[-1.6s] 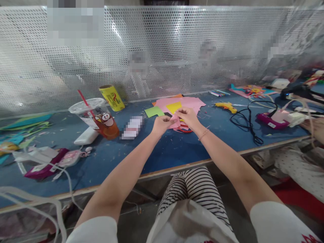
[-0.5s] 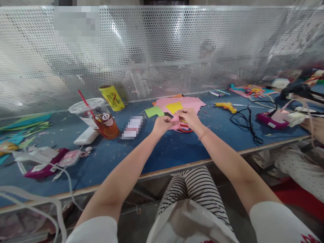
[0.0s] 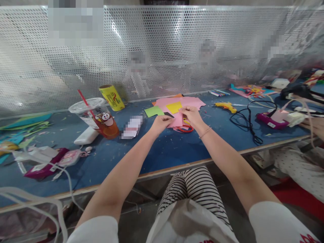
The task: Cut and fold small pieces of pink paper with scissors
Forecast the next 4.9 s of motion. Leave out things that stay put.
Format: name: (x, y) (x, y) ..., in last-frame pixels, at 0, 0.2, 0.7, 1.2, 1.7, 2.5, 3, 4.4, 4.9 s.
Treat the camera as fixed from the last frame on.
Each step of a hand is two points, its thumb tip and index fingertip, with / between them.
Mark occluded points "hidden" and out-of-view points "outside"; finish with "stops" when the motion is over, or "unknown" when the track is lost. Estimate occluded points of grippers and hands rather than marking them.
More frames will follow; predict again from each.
right hand: (179, 109)/(181, 112) (180, 108)/(182, 111) (174, 117)/(176, 116) (175, 116)/(176, 116) (174, 116)/(175, 117) (178, 109)/(179, 112) (178, 113)/(178, 110) (173, 115)/(172, 116) (181, 108)/(181, 112)

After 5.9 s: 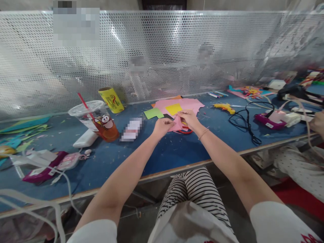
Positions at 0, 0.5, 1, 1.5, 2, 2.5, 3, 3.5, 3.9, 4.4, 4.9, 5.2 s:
small pink paper square: (177, 124) (176, 123) (166, 113) (164, 115) (161, 112) (160, 109) (155, 109) (153, 111) (156, 112) (153, 109) (155, 106) (155, 105)
red-handled scissors: (183, 131) (183, 131) (183, 131) (183, 131) (181, 123) (179, 117) (175, 117) (177, 117) (175, 118) (173, 120) stops
left hand: (176, 124)/(175, 125) (176, 122)/(175, 124) (163, 112)/(168, 117) (167, 114)/(167, 116) (165, 115)/(166, 112) (163, 114)/(157, 106) (153, 109)/(155, 110) (149, 107)/(153, 110) (152, 107)/(155, 110) (153, 108)/(151, 108) (156, 111)/(155, 109) (156, 111)/(156, 109)
right hand: (177, 114)/(176, 116) (176, 113)/(178, 117) (173, 121)/(170, 118) (172, 120)/(170, 117) unknown

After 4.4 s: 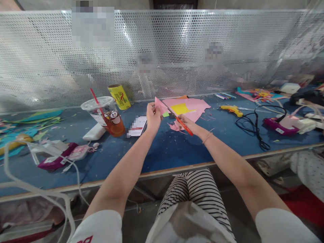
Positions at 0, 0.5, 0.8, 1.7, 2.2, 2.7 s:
left hand: (160, 106)/(158, 106) (163, 109)/(162, 107) (163, 110)/(162, 107) (163, 109)/(162, 107) (158, 104)/(161, 110) (160, 105)/(161, 112)

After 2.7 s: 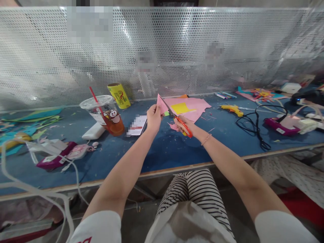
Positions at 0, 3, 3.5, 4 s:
small pink paper square: (161, 105) (165, 112) (166, 113) (168, 114)

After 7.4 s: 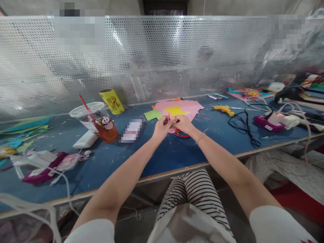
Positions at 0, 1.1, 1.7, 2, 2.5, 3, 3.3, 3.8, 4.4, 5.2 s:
left hand: (173, 121)/(172, 120) (167, 122)/(167, 118) (171, 123)/(171, 120) (167, 117)/(166, 117) (168, 117)/(167, 116) (167, 119)/(167, 117) (168, 120)/(170, 120) (169, 123)/(170, 120) (168, 120)/(171, 118) (170, 121)/(170, 116)
right hand: (171, 124)/(176, 125) (176, 120)/(176, 115) (175, 117)/(177, 120) (176, 117)/(177, 120) (173, 120)/(172, 121) (174, 119)/(173, 114) (175, 120)/(172, 114) (174, 121)/(168, 119) (176, 124)/(167, 124) (171, 124)/(169, 121)

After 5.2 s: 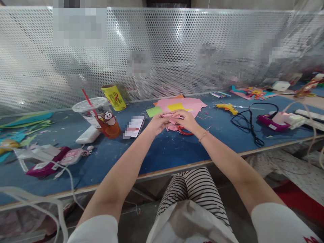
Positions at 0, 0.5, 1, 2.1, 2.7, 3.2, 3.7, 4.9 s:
right hand: (173, 121)/(172, 118) (173, 121)/(172, 117) (174, 119)/(176, 108) (176, 116)/(176, 115) (172, 122)/(176, 111) stops

